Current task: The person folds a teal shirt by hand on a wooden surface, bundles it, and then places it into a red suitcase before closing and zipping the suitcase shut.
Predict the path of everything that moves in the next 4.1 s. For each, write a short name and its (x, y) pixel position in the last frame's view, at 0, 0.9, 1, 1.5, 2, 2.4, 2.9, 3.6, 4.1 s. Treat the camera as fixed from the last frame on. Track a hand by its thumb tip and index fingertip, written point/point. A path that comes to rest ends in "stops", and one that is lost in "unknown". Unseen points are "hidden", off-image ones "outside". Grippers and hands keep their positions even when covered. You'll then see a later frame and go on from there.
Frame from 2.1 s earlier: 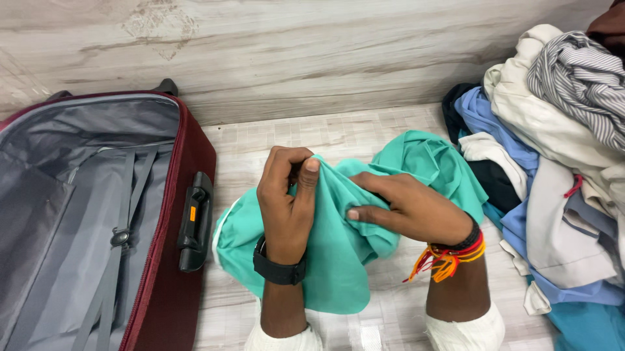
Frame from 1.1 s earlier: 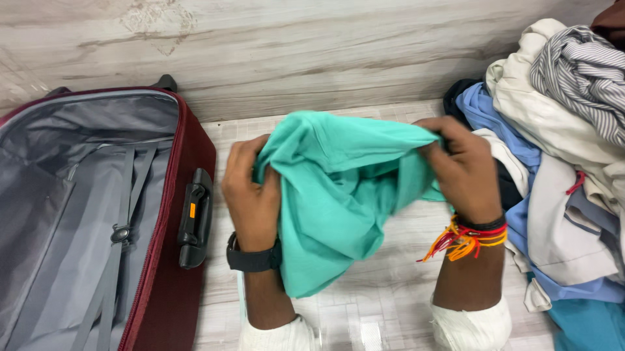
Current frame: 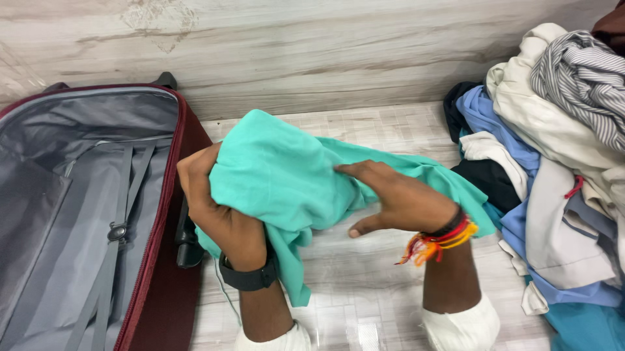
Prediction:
teal garment with drawstrings: (298, 185) (370, 194) (365, 190) (330, 198) (359, 199) (366, 206) (362, 204) (367, 211) (361, 220)
left hand: (245, 163)/(230, 147) (402, 192)/(369, 119) (368, 175)/(347, 126) (319, 179)/(310, 156) (261, 210)/(217, 186) (330, 196)/(323, 172) (329, 196)/(323, 177) stops
right hand: (349, 230)/(333, 162) (420, 161)/(420, 124) (416, 185)/(424, 119) (364, 244)/(358, 186) (371, 217)/(369, 159) (383, 182)/(390, 155) (385, 185)/(392, 166) (415, 173)/(421, 158) (396, 201)/(404, 173)

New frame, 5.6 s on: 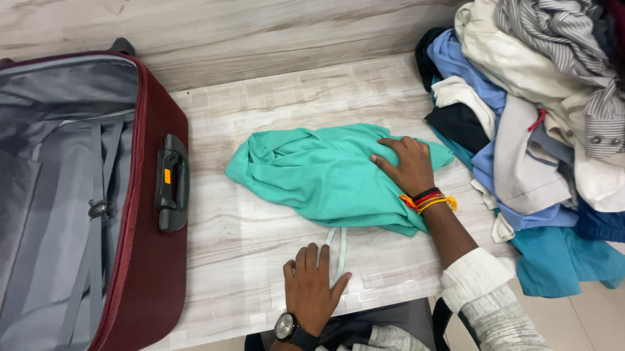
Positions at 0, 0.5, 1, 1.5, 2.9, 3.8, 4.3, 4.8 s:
teal garment with drawstrings: (334, 175) (336, 171) (357, 164) (327, 197) (355, 142) (350, 108) (327, 156) (334, 169)
left hand: (345, 273)/(329, 244) (324, 213)/(322, 212) (333, 189)/(342, 165) (322, 152)/(298, 111) (299, 121)/(312, 118) (277, 89)/(277, 67) (316, 167)/(312, 155) (311, 172)/(305, 142)
right hand: (372, 159)/(381, 142) (372, 160)/(380, 143) (391, 222)/(380, 189) (375, 195)/(363, 164) (467, 69)/(439, 50) (397, 112)/(425, 37) (361, 148)/(363, 125) (388, 115)/(386, 118)

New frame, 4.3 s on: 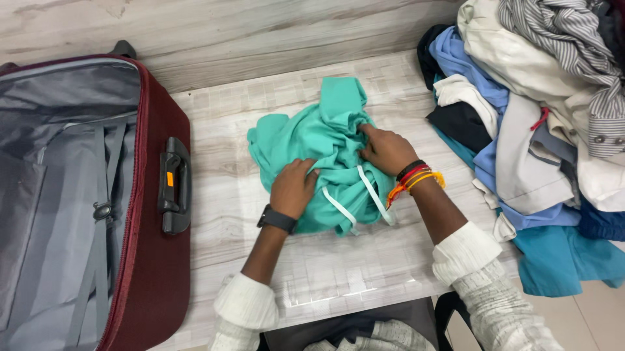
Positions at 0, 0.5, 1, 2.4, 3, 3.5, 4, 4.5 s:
teal garment with drawstrings: (327, 161) (333, 174) (337, 175) (352, 166) (311, 123) (359, 134) (392, 110) (337, 132)
left hand: (316, 172)/(313, 160) (311, 177)/(304, 149) (301, 171)/(301, 147) (315, 154)/(298, 90) (301, 110)/(297, 93) (322, 121)/(346, 112) (323, 180)/(330, 120) (291, 113)/(227, 62)
right hand: (361, 152)/(363, 130) (385, 120)/(384, 123) (406, 121)/(408, 98) (378, 133)/(376, 91) (348, 137)/(347, 81) (400, 79)/(384, 58) (472, 32)/(452, 24) (406, 136)/(417, 137)

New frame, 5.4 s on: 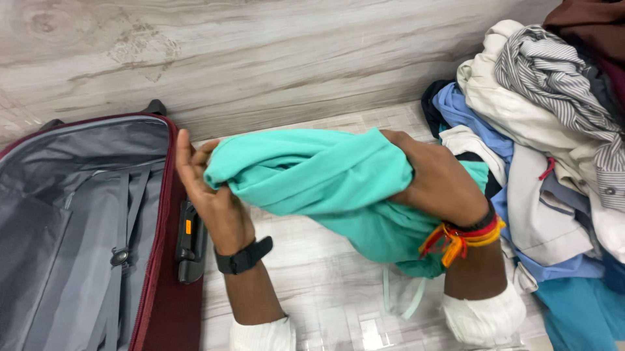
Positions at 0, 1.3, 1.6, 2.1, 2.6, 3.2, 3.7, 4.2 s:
teal garment with drawstrings: (337, 185) (384, 233) (384, 230) (380, 226) (382, 226) (391, 223) (428, 208) outside
left hand: (236, 171)/(184, 134) (343, 222)/(345, 187) (345, 222)/(345, 187) (344, 224)/(344, 188) (345, 224)/(345, 189) (351, 218)/(352, 186) (363, 201)/(384, 172) outside
right hand: (376, 196)/(374, 134) (403, 261)/(405, 218) (403, 262)/(406, 219) (401, 263)/(404, 220) (402, 264)/(406, 220) (398, 254)/(404, 208) (454, 233)/(437, 195) outside

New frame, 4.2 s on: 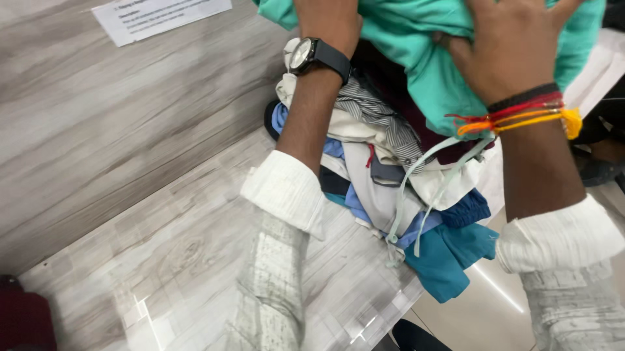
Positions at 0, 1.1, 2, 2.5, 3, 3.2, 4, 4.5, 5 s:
teal garment with drawstrings: (430, 44) (323, 26) stops
red suitcase: (23, 320) (23, 320) outside outside outside outside outside outside (235, 239)
left hand: (352, 23)/(355, 6) (248, 182)/(234, 158) outside unknown
right hand: (443, 52)/(457, 4) (242, 162)/(236, 149) outside outside outside (15, 278)/(25, 256) (5, 234)/outside (217, 186)/(208, 164) (375, 194)/(373, 190)

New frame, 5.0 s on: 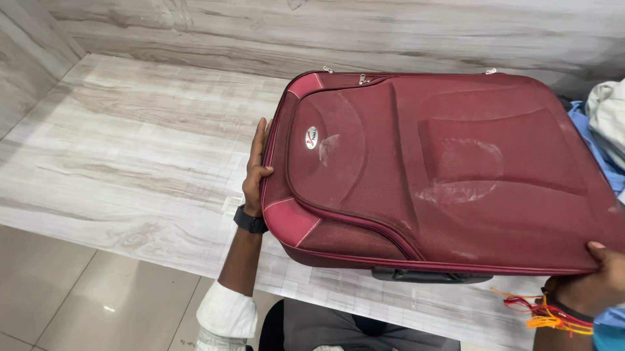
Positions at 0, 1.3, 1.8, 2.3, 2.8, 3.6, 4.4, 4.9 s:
red suitcase: (435, 175) (443, 183) (446, 185) (447, 187) (446, 184) (442, 186) (434, 173) (457, 169)
left hand: (268, 171)/(263, 118) (343, 53)/(350, 52) (328, 49)/(333, 48) (284, 77)/(293, 79) (274, 90)/(286, 89) (279, 82)/(283, 82) (275, 90)/(280, 90) (308, 72)/(301, 50)
right hand: (589, 252)/(589, 247) (346, 77)/(349, 50) (336, 73)/(353, 53) (335, 74)/(348, 62) (328, 76)/(326, 62) (284, 89)/(300, 79) (291, 84)/(299, 79) (377, 46)/(368, 42)

